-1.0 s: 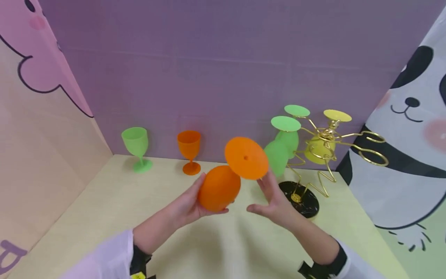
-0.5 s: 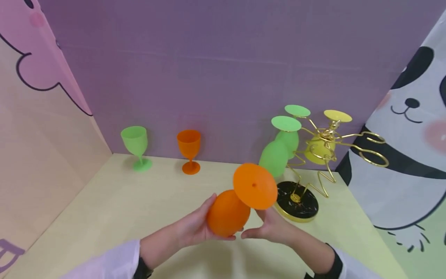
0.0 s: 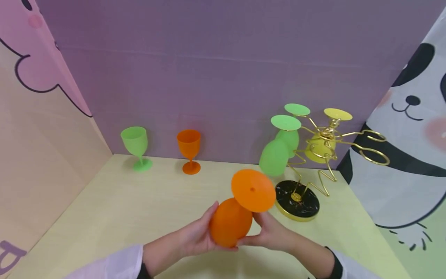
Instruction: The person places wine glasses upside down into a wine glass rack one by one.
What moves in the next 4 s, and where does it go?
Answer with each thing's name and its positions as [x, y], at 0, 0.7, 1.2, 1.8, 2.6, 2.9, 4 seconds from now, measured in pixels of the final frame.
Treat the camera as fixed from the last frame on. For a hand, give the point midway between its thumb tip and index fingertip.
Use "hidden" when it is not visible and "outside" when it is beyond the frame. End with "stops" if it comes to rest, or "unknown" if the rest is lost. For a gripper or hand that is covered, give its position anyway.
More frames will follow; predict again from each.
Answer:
orange plastic wine glass: [238, 213] [237, 215] [237, 214] [237, 211] [243, 188] [255, 178] [291, 158]
left hand: [229, 206] [228, 210] [230, 210] [230, 208] [224, 189] [209, 170] [198, 137]
right hand: [237, 220] [237, 221] [238, 220] [238, 215] [244, 194] [255, 183] [291, 161]

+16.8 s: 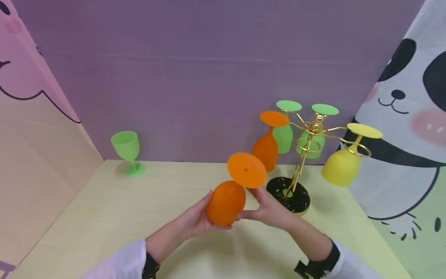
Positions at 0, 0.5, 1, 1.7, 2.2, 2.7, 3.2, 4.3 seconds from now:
orange plastic wine glass: [232, 194] [235, 200] [234, 202] [234, 202] [234, 200] [236, 190] [253, 167] [284, 158]
left hand: [222, 191] [225, 198] [224, 200] [225, 201] [226, 200] [227, 190] [193, 155] [135, 124]
right hand: [238, 195] [234, 205] [233, 207] [234, 205] [233, 202] [236, 191] [256, 168] [285, 156]

